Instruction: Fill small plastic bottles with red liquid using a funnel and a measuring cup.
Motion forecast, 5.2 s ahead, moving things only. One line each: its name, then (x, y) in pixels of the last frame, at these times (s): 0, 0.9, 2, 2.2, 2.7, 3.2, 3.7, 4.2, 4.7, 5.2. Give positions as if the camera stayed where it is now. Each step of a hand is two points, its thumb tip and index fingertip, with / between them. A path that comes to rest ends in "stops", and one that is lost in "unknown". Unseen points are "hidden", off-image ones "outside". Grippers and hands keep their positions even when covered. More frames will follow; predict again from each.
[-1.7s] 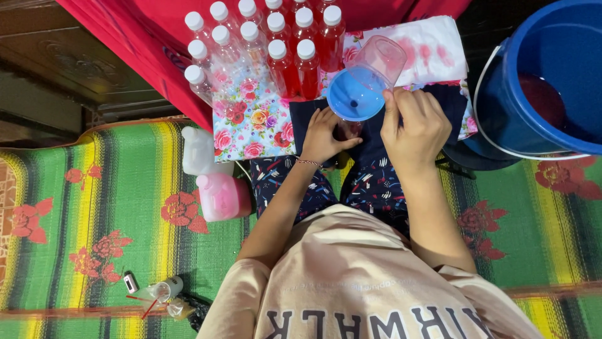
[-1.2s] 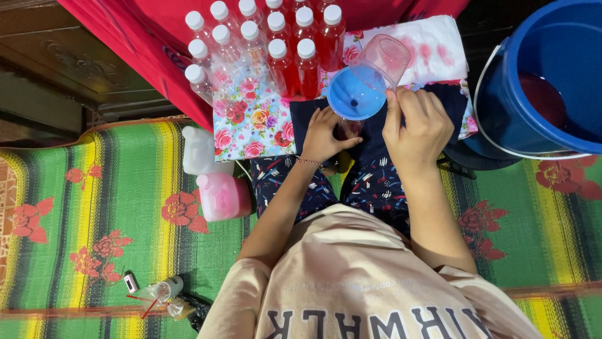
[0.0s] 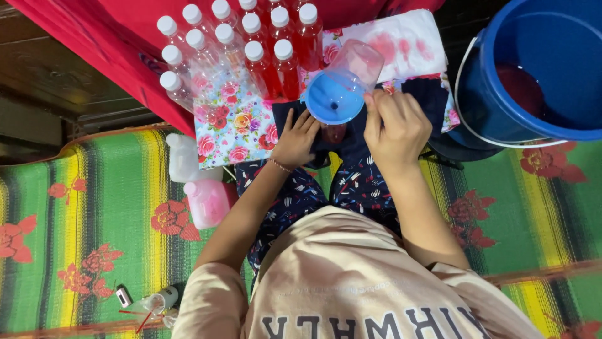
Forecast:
clear plastic measuring cup: (356, 68) (378, 50) (522, 86) (518, 81) (507, 69) (553, 90) (581, 28) (515, 32) (372, 31) (360, 35)
left hand: (313, 158)/(322, 120) (323, 167)/(323, 118) (342, 127)/(332, 112) (343, 128)/(328, 106) (346, 127)/(330, 105) (346, 124)/(335, 110) (343, 125)/(333, 105) (343, 126)/(325, 103) (348, 132)/(336, 105) (345, 130)/(335, 105)
right hand: (366, 96)/(372, 99) (398, 69)/(388, 85) (545, 71)/(543, 72) (523, 85)/(519, 89) (524, 72)/(520, 78) (566, 77)/(567, 96) (597, 40)/(583, 49) (538, 47)/(529, 65) (394, 49)/(392, 67) (380, 49)/(379, 74)

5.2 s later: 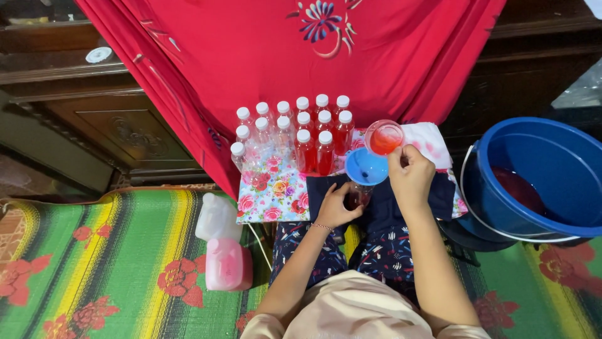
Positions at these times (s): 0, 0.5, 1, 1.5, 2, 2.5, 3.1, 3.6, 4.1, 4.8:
clear plastic measuring cup: (384, 137) (383, 140) (385, 140) (386, 139) (387, 140) (386, 141) (387, 142) (387, 144) (387, 147) (380, 149)
right hand: (399, 149)/(398, 166) (398, 152)/(397, 167) (399, 150)/(397, 168) (400, 149)/(399, 167) (400, 150)/(399, 168) (399, 151)/(399, 169) (399, 151)/(398, 170) (400, 154)/(399, 174) (400, 158)/(399, 178) (396, 159)/(393, 179)

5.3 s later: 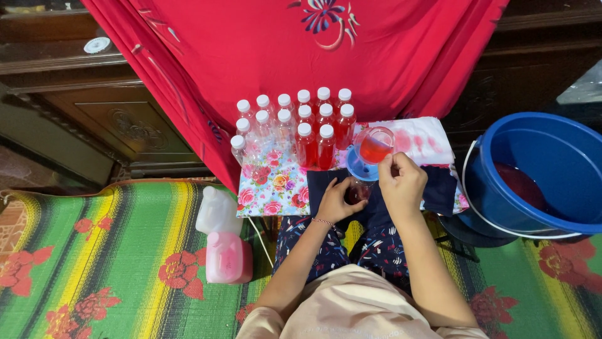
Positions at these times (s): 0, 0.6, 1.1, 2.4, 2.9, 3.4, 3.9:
clear plastic measuring cup: (375, 145) (369, 144) (365, 140) (366, 131) (367, 125) (370, 120) (371, 117)
right hand: (390, 154)/(389, 174) (383, 153)/(383, 173) (380, 150)/(381, 169) (382, 140)/(381, 161) (382, 133)/(381, 154) (384, 129)/(384, 151) (386, 126)/(387, 148)

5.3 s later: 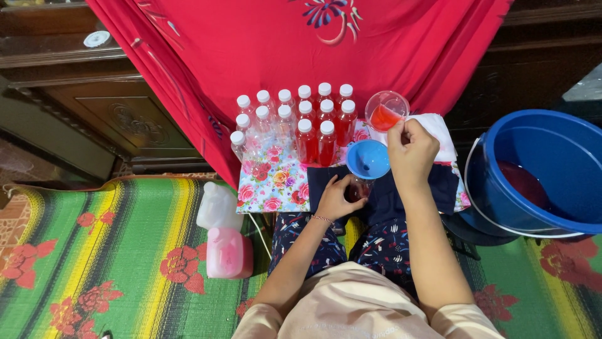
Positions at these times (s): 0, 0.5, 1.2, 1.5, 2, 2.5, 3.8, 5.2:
clear plastic measuring cup: (387, 111) (390, 113) (389, 113) (388, 112) (391, 111) (398, 113) (398, 119) (400, 121)
right hand: (401, 122)/(400, 144) (402, 123)/(401, 145) (399, 123)/(398, 146) (400, 123)/(398, 145) (403, 122)/(402, 145) (412, 123)/(410, 146) (412, 130)/(409, 152) (412, 131)/(409, 152)

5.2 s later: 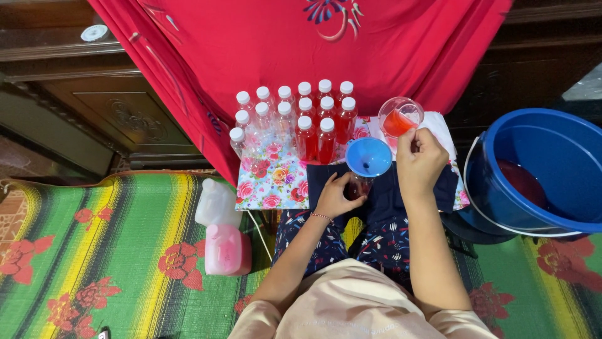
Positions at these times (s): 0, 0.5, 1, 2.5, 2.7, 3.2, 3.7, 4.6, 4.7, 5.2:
clear plastic measuring cup: (401, 118) (404, 120) (406, 122) (398, 130) (394, 131) (384, 133) (380, 132) (376, 125) (376, 123) (378, 119)
right hand: (413, 128)/(410, 149) (415, 131)/(411, 151) (418, 133)/(412, 154) (411, 143)/(407, 165) (406, 144)/(404, 165) (399, 143)/(397, 166) (396, 142)/(392, 165) (390, 135)/(387, 156) (390, 134)/(387, 155) (392, 128)/(389, 150)

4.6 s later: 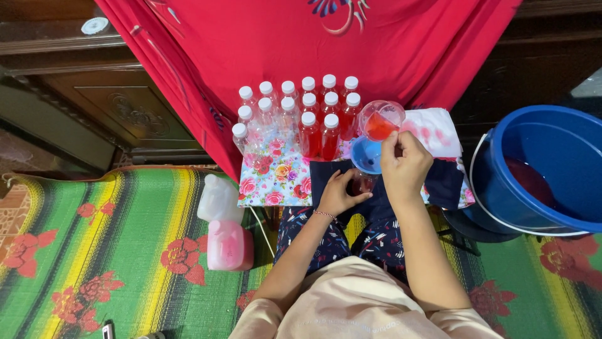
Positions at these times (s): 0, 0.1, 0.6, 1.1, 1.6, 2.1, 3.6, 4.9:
clear plastic measuring cup: (382, 121) (382, 119) (383, 115) (389, 111) (395, 110) (401, 109) (419, 112) (400, 119)
right hand: (396, 132)/(393, 153) (396, 130)/(392, 152) (398, 125)/(395, 147) (404, 121)/(399, 144) (406, 120)/(402, 142) (411, 119)/(407, 143) (435, 126)/(425, 151) (416, 131)/(408, 155)

